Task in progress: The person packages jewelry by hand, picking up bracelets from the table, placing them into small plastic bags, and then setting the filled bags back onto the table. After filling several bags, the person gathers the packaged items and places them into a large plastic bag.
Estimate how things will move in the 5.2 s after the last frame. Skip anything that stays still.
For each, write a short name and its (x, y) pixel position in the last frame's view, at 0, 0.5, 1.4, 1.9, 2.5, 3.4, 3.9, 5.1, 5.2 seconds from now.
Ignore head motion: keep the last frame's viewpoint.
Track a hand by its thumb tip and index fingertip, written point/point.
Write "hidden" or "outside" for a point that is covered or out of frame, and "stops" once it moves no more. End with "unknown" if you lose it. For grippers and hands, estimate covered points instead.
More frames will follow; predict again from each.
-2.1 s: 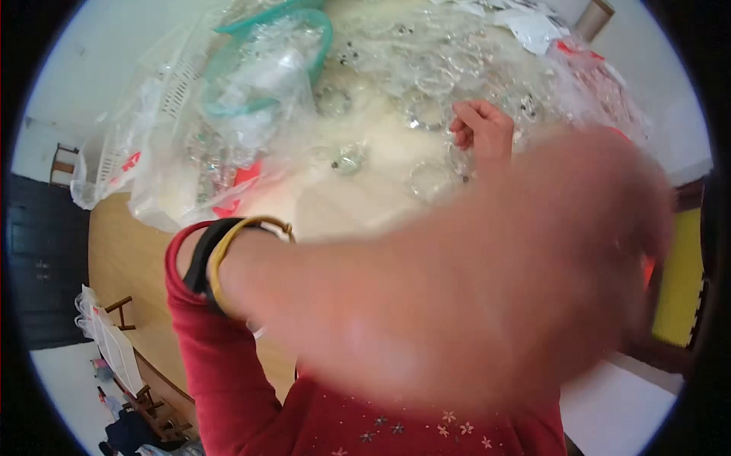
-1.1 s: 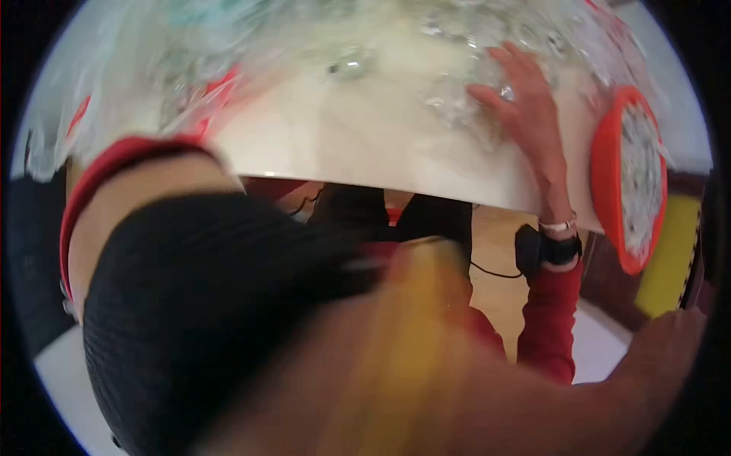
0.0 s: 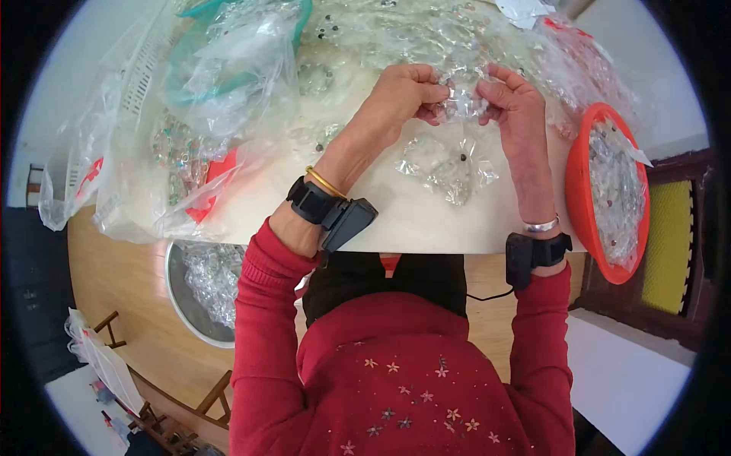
small clear plastic bag: (461, 93) (447, 99) (412, 74) (423, 74) (422, 81) (436, 80) (444, 82) (449, 93) (451, 95)
clear bracelet with a dark bead: (457, 177) (457, 177) (473, 127) (491, 108) (474, 78) (460, 73) (462, 86) (457, 100) (459, 102)
left hand: (446, 87)/(449, 92) (444, 79)/(447, 83) (405, 55)/(404, 38) (420, 69)/(419, 43) (421, 77)/(430, 61) (433, 82)/(430, 79) (430, 73)/(428, 74) (434, 75)/(430, 70) (436, 74)/(432, 70)
right hand: (487, 79)/(482, 71) (462, 95)/(461, 100) (465, 141)/(460, 108) (505, 96)/(498, 78) (492, 58)/(491, 47) (455, 66)/(451, 59) (463, 65)/(460, 62) (450, 73)/(448, 70) (451, 73)/(449, 70)

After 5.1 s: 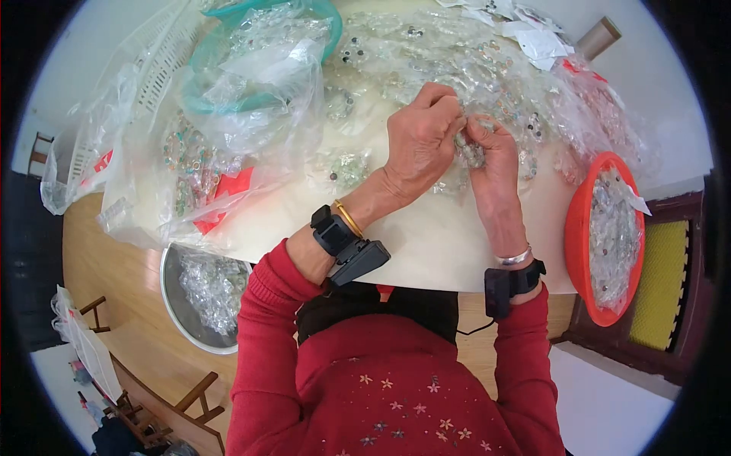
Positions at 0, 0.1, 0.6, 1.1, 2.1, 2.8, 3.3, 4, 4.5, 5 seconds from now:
small clear plastic bag: (467, 139) (469, 141) (464, 119) (461, 125) (464, 115) (464, 123) (469, 125) (462, 117) (458, 114) (449, 116)
clear bracelet with a dark bead: (473, 144) (474, 146) (485, 124) (468, 125) (490, 115) (471, 124) (480, 126) (484, 137) (489, 136) (478, 135)
left hand: (455, 120)/(453, 116) (458, 120)/(455, 116) (449, 100)/(450, 114) (455, 119)/(452, 117) (443, 111)/(444, 104) (450, 121)/(450, 125) (455, 122)/(453, 121) (446, 112)/(447, 111) (439, 103)/(438, 101) (435, 99)/(434, 98)
right hand: (471, 118)/(468, 114) (471, 118)/(469, 114) (491, 110)/(489, 100) (471, 117)/(470, 113) (485, 116)/(489, 107) (470, 116)/(466, 105) (477, 112)/(471, 108) (486, 120)/(481, 120) (481, 139)/(484, 123) (485, 140)/(478, 121)

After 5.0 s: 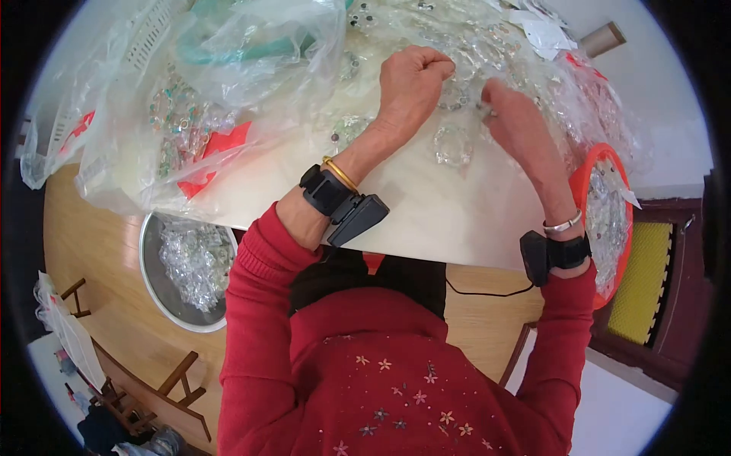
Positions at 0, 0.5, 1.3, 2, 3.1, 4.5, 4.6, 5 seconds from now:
small clear plastic bag: (461, 87) (498, 85) (484, 105) (500, 102) (460, 44) hidden hidden hidden
clear bracelet with a dark bead: (485, 109) (507, 100) (491, 108) (499, 107) (461, 50) hidden hidden hidden
left hand: (449, 68)/(447, 67) (479, 78)/(477, 69) (480, 86)/(481, 91) (482, 83)/(481, 81) (475, 17)/(475, 24) (439, 138)/(442, 128) (441, 122)/(445, 111) (429, 27)/(429, 29)
right hand: (492, 114)/(487, 95) (506, 95)/(506, 86) (503, 93)/(492, 97) (521, 87)/(505, 93) (524, 86)/(517, 103) (517, 83)/(510, 98) (517, 83)/(509, 98) (510, 83)/(500, 87)

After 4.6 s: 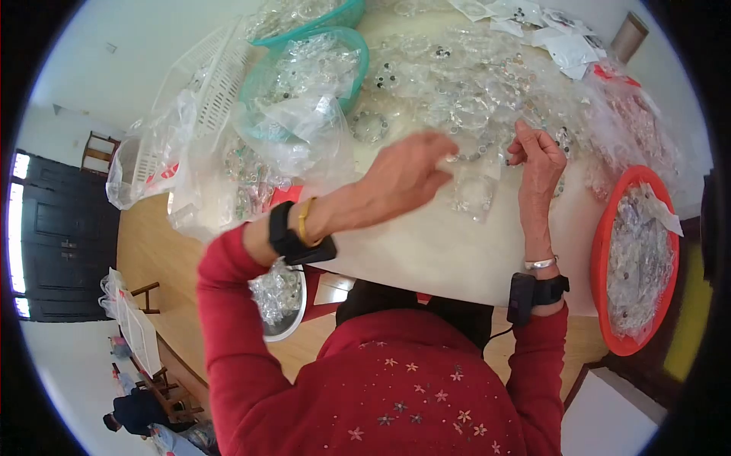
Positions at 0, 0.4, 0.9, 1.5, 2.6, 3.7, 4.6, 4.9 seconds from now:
bagged clear bracelet with ring charm: (469, 113) (469, 113) (484, 114) (485, 133) (493, 138) (487, 140) (483, 141) (480, 145)
left hand: (442, 179)/(448, 167) (431, 85)/(434, 86) (459, 98)/(469, 101) (465, 120)/(476, 117) (467, 113)/(475, 121) (472, 121)/(467, 95) (470, 131)/(468, 132) (470, 130)/(462, 133)
right hand: (521, 124)/(517, 140) (512, 126)/(507, 131) (514, 126)/(506, 123) (501, 138)/(495, 124) (494, 142)/(494, 128) (500, 138)/(490, 131) (478, 154)/(478, 140) (478, 158)/(479, 142)

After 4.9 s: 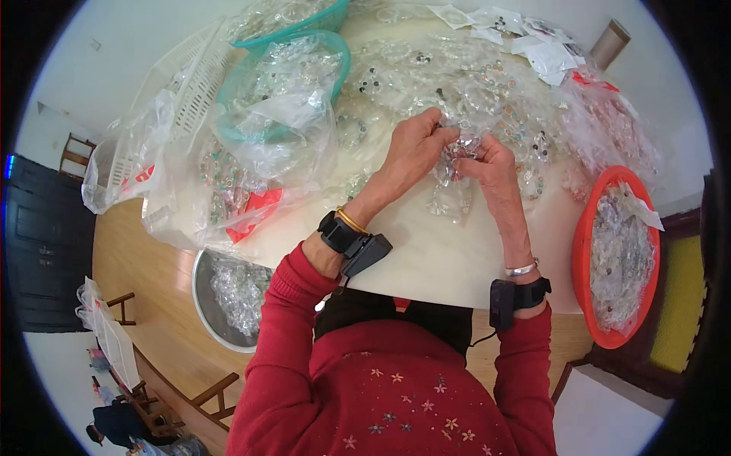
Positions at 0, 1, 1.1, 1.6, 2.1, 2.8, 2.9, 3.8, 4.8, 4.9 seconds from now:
bagged clear bracelet with ring charm: (460, 148) (459, 146) (460, 147) (472, 137) (477, 142) (474, 139) (473, 145) (479, 151) (452, 145) (452, 144)
left hand: (450, 134)/(442, 137) (449, 133)/(437, 136) (449, 133)/(437, 137) (458, 143)/(454, 146) (463, 140)/(469, 135) (445, 120)/(446, 122) (454, 121)/(455, 123) (466, 150)/(471, 156) (433, 119)/(446, 123) (433, 122)/(445, 124)
right hand: (458, 161)/(459, 146) (455, 159)/(465, 149) (457, 159)/(465, 149) (467, 148)/(469, 138) (495, 136)/(491, 135) (501, 127)/(487, 132) (494, 129)/(482, 136) (493, 134)/(486, 133) (483, 143)/(484, 123) (487, 141)/(487, 123)

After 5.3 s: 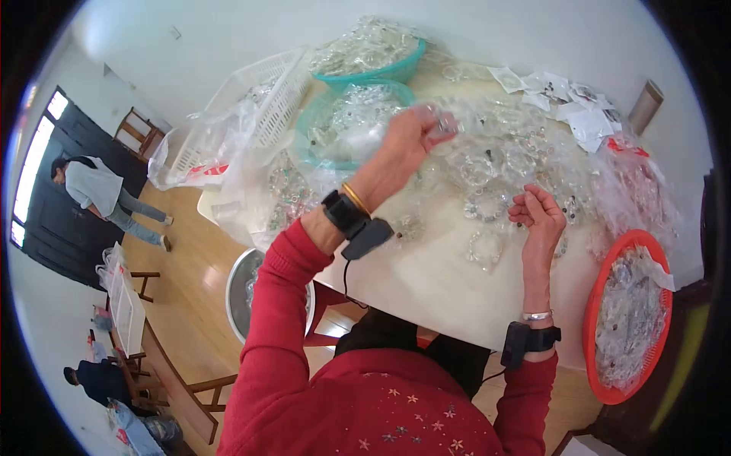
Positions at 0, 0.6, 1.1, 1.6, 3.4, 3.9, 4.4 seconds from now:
left hand: (432, 111)/(439, 105) (449, 136)/(446, 123) (470, 132)/(468, 130) (484, 190)/(482, 187) (525, 211)/(531, 194) (424, 288)/(411, 258) (426, 287)/(412, 257)
right hand: (530, 193)/(526, 186) (532, 195)/(528, 188) (530, 195)/(527, 184) (503, 193)/(498, 193) (527, 195)/(528, 182) (480, 169)/(500, 132) (496, 143)/(508, 134)

